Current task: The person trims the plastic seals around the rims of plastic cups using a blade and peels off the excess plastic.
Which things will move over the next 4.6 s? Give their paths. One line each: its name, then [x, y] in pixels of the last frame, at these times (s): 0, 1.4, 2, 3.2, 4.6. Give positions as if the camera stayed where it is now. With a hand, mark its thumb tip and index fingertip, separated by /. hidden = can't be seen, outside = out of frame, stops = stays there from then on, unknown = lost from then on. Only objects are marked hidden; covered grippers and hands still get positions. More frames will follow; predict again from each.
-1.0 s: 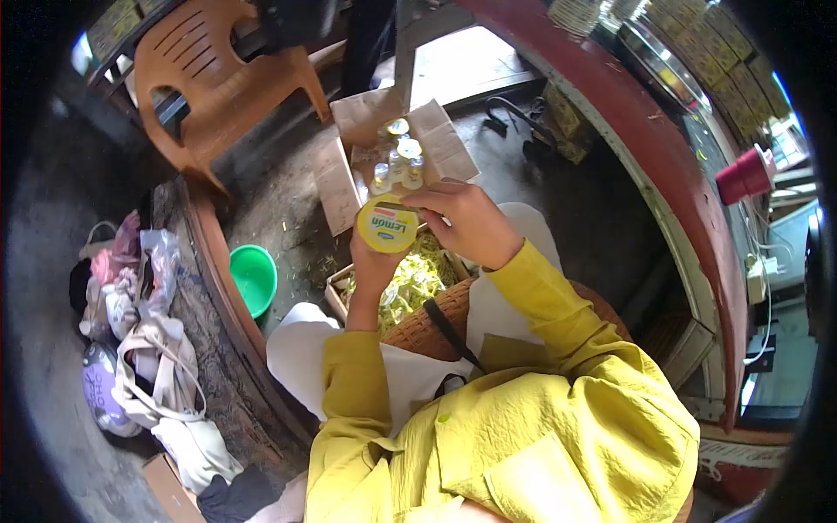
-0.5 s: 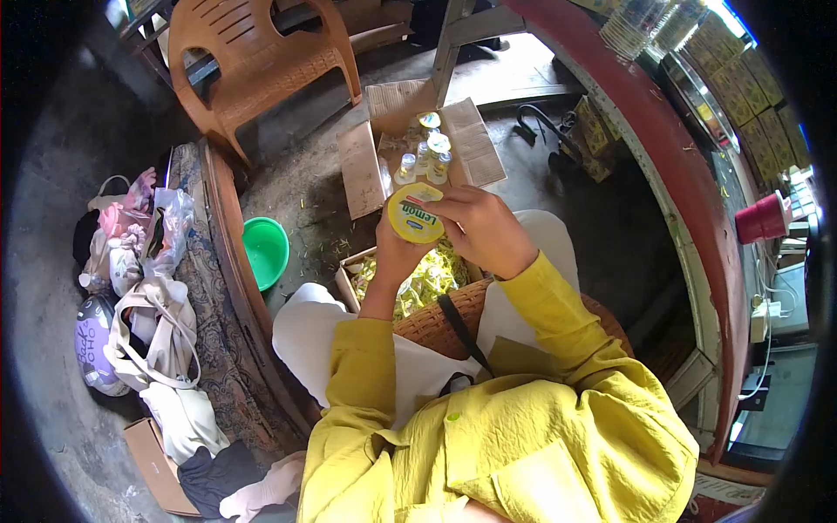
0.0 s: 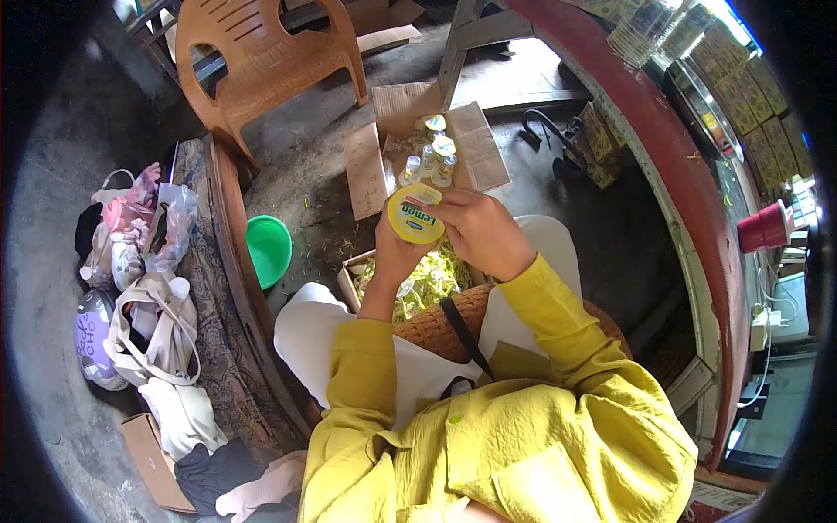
small metal blade: [417, 203] [436, 183] [405, 196] [409, 202] [437, 173]
right hand: [448, 227]/[423, 203] [470, 207]/[454, 190] [435, 215]/[420, 200] [434, 214]/[420, 204] [455, 192]/[453, 158]

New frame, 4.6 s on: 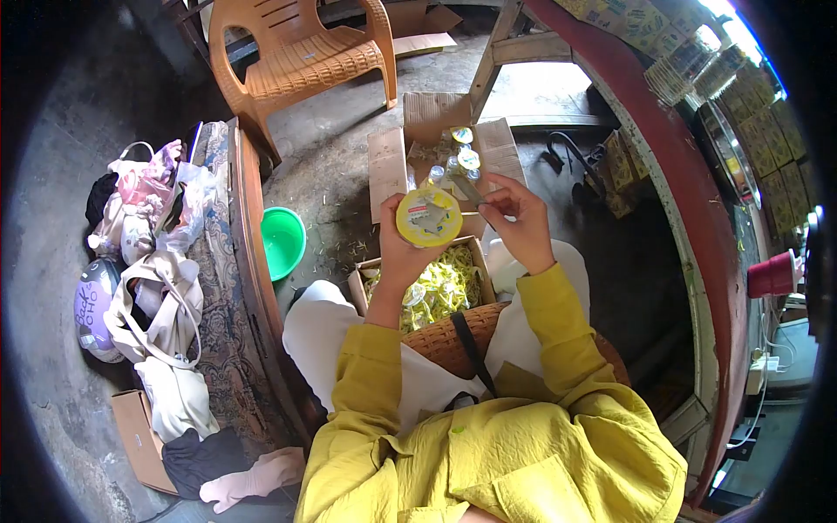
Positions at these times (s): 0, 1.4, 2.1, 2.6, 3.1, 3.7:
plastic cup with yellow lemon seal: [429, 218] [377, 225] [396, 145] outside hidden hidden
small metal blade: [468, 191] [449, 261] hidden hidden hidden [692, 118]
left hand: [453, 239]/[411, 197] [407, 240]/[353, 202] [432, 160]/[371, 120] outside unknown
right hand: [483, 211]/[485, 177] [445, 268]/[443, 263] [484, 191]/[476, 174] [689, 63]/[685, 51] [688, 120]/[682, 111] outside

